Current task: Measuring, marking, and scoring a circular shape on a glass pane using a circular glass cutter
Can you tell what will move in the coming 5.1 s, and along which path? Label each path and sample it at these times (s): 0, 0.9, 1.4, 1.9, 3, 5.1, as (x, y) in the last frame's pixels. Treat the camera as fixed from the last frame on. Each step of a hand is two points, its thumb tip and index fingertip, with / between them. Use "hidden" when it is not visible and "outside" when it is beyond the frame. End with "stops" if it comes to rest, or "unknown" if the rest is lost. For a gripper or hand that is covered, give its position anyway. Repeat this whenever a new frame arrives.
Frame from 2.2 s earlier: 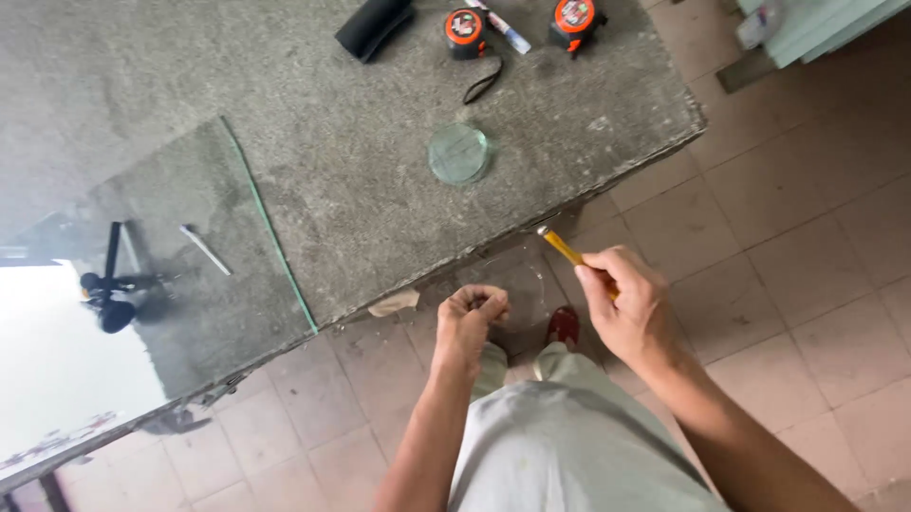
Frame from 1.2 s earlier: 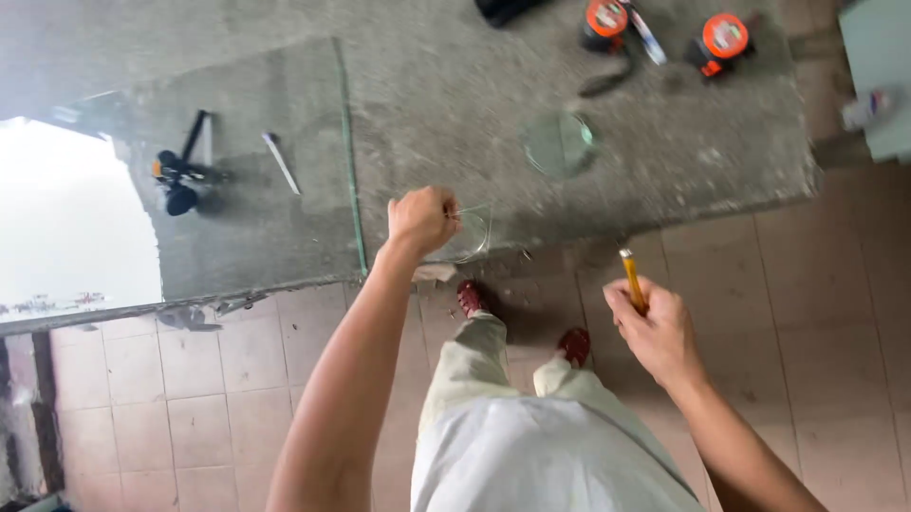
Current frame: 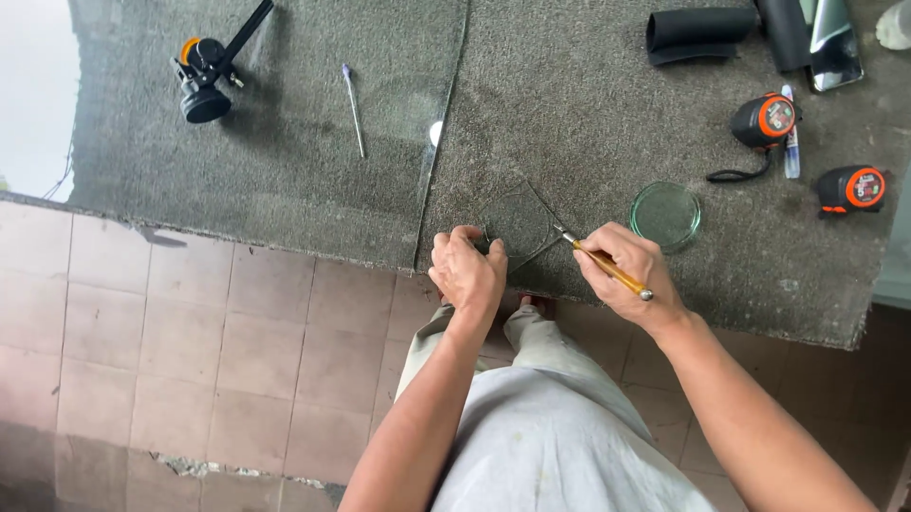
yellow-handled glass cutter: (604, 263) (606, 277) (640, 341) (633, 421) (696, 480) (631, 87)
small clear glass piece: (515, 222) (521, 216) (576, 256) (614, 346) (655, 379) hidden
left hand: (497, 246)/(478, 239) (516, 231)/(482, 232) (567, 254)/(561, 250) (614, 338)/(607, 333) (647, 361)/(647, 347) unknown
right hand: (582, 248)/(585, 254) (586, 260)/(607, 273) (642, 356)/(642, 357) (647, 438)/(637, 441) (699, 489)/(690, 488) outside

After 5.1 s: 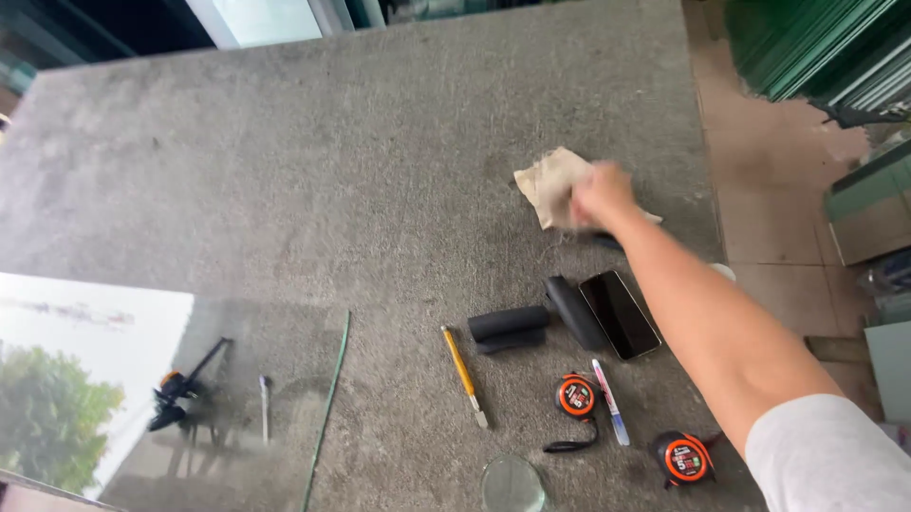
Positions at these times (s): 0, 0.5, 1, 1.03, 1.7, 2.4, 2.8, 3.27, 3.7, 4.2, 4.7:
pliers with blue and yellow handles: (608, 240) (574, 215) (567, 371) (563, 415) outside outside outside outside outside outside outside
right hand: (585, 211)/(589, 202) (594, 237)/(586, 193) (574, 420)/(570, 429) (570, 468)/(565, 477) outside outside outside outside outside outside outside

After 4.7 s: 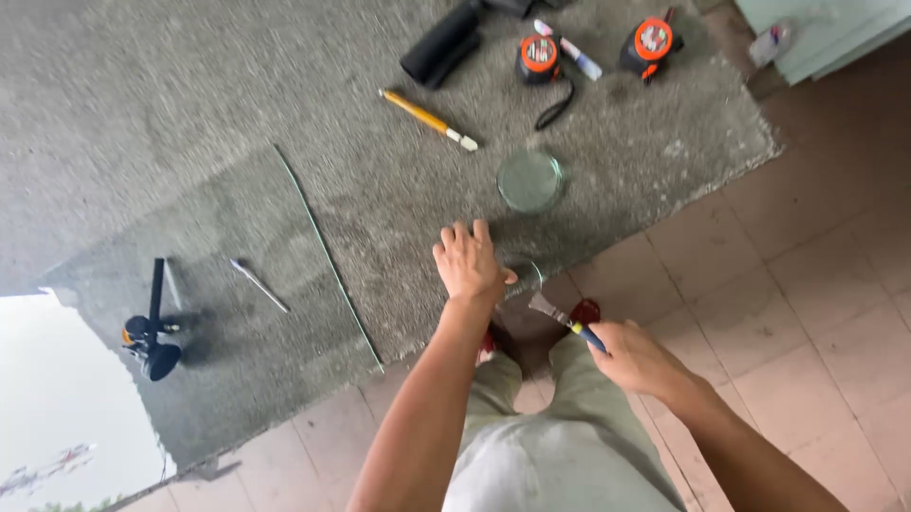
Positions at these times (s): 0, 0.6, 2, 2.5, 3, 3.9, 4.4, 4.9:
small clear glass piece: (518, 280) (523, 191) (536, 171) stops
pliers with blue and yellow handles: (574, 326) (585, 239) (615, 135) hidden hidden hidden hidden hidden
black circular glass cutter with orange knob: (151, 334) (151, 334) (151, 334) (151, 334) (138, 336) (220, 249) (153, 268) (216, 225)
left hand: (508, 280)/(481, 241) (523, 249)/(476, 191) (430, 253)/(381, 236) unknown
right hand: (596, 353)/(594, 358) (603, 265)/(604, 277) (519, 193)/(515, 189) unknown

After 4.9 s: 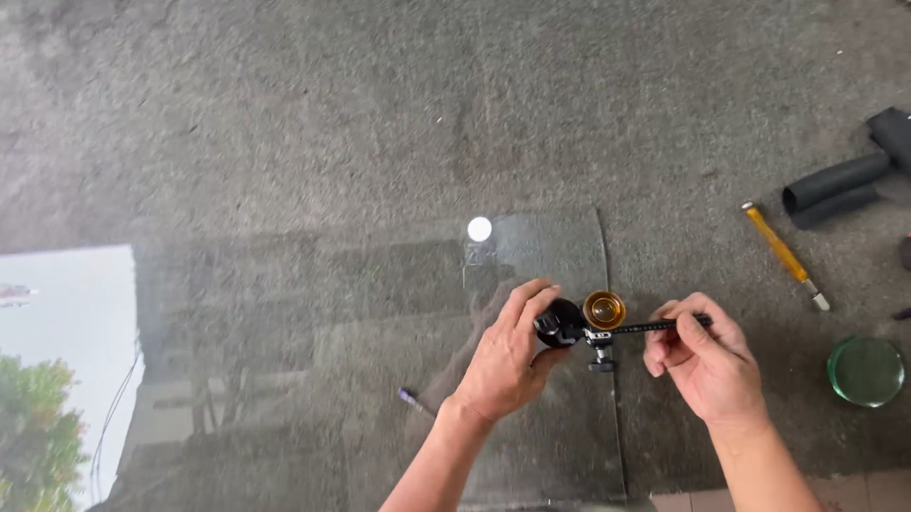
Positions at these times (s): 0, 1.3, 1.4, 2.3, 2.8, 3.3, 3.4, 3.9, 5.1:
black circular glass cutter with orange knob: (592, 329) (608, 231) (607, 233) (603, 228) (572, 202) (611, 255) (612, 257) (586, 223) (579, 238)
left hand: (568, 352)/(559, 292) (594, 258)/(560, 219) (585, 256)/(562, 220) (571, 250)/(562, 217) (574, 238)/(558, 219) (573, 255)/(558, 219) (572, 259)/(559, 219) (576, 243)/(559, 212) (574, 244)/(560, 213)
right hand: (683, 320)/(674, 324) (693, 232)/(686, 239) (695, 234)/(689, 241) (677, 185)/(679, 180) (563, 137)/(555, 127) (694, 248)/(692, 250) (686, 257)/(687, 256) (588, 222)/(593, 203) (559, 222)/(582, 221)

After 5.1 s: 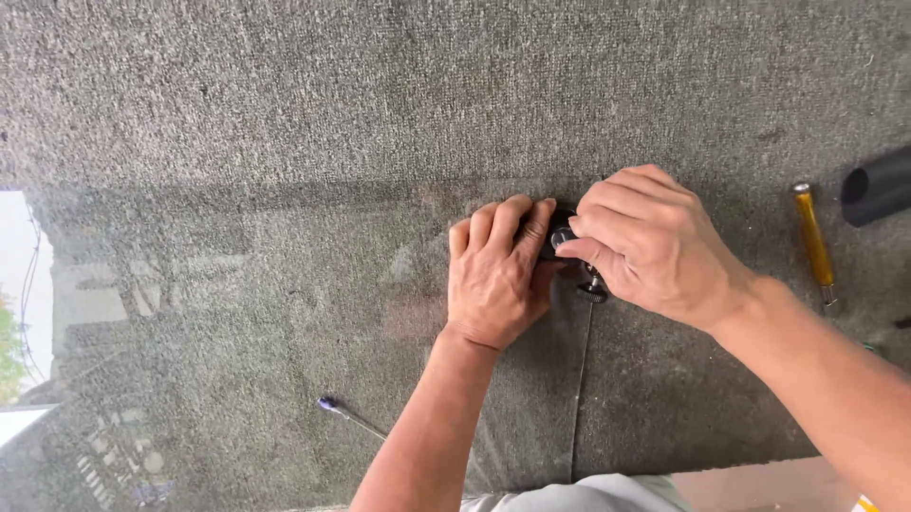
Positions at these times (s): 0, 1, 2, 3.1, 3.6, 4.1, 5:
black circular glass cutter with orange knob: (572, 249) (606, 260) (606, 260) (606, 260) (578, 256) (588, 272) (544, 279)
thin swab stick with purple tip: (354, 418) (354, 418) (354, 418) (635, 320) (636, 223) (583, 225) (594, 297)
left hand: (563, 252)/(548, 200) (423, 251)/(357, 223) (347, 363)/(292, 363) (708, 380)/(702, 389) (631, 303)/(624, 299) (631, 310)/(639, 331) (517, 357)/(507, 358)
right hand: (550, 243)/(585, 240) (724, 310)/(723, 315) (730, 326)/(728, 318) (732, 413)/(723, 386) (764, 232)/(761, 242) (698, 222)/(696, 230) (647, 317)/(640, 324)

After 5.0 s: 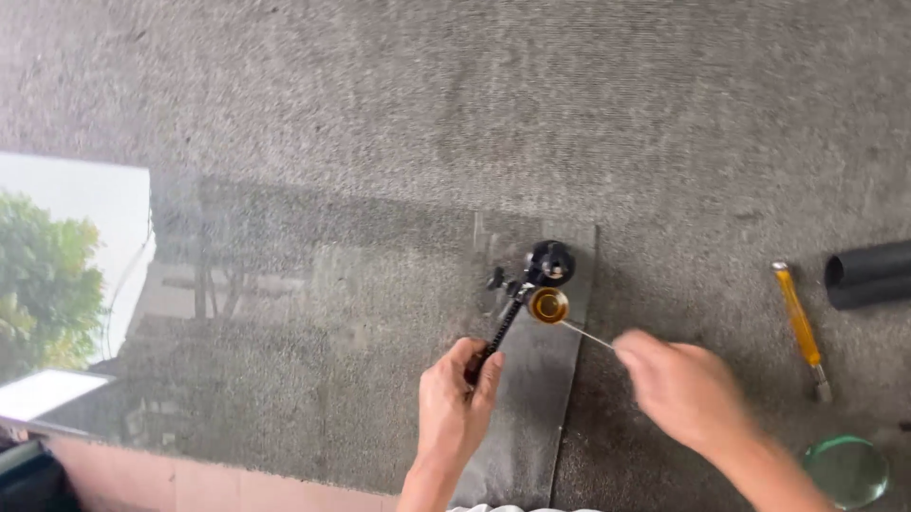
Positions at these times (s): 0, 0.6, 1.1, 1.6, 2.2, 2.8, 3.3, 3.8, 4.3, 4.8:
black circular glass cutter with orange knob: (531, 292) (526, 289) (530, 287) (530, 287) (530, 287) (516, 288) (503, 319) (541, 305) (575, 292) hidden
thin swab stick with purple tip: (587, 334) (547, 235) (609, 251) (605, 265) (462, 365) (390, 398) (390, 398) (390, 398) (390, 398) hidden
left hand: (501, 356)/(494, 360) (483, 360)/(478, 349) (423, 330)/(398, 316) (368, 285)/(317, 280) (360, 294)/(311, 277) (287, 247)/(226, 238) (287, 244)/(214, 237) (294, 246)/(216, 236) (302, 246)/(223, 233) (504, 339)/(441, 308)
right hand: (625, 353)/(620, 359) (580, 211)/(576, 224) (665, 267)/(670, 284) (655, 288)/(642, 295) (465, 417)/(471, 418) (495, 325)/(515, 328) (463, 301)/(477, 322) unknown

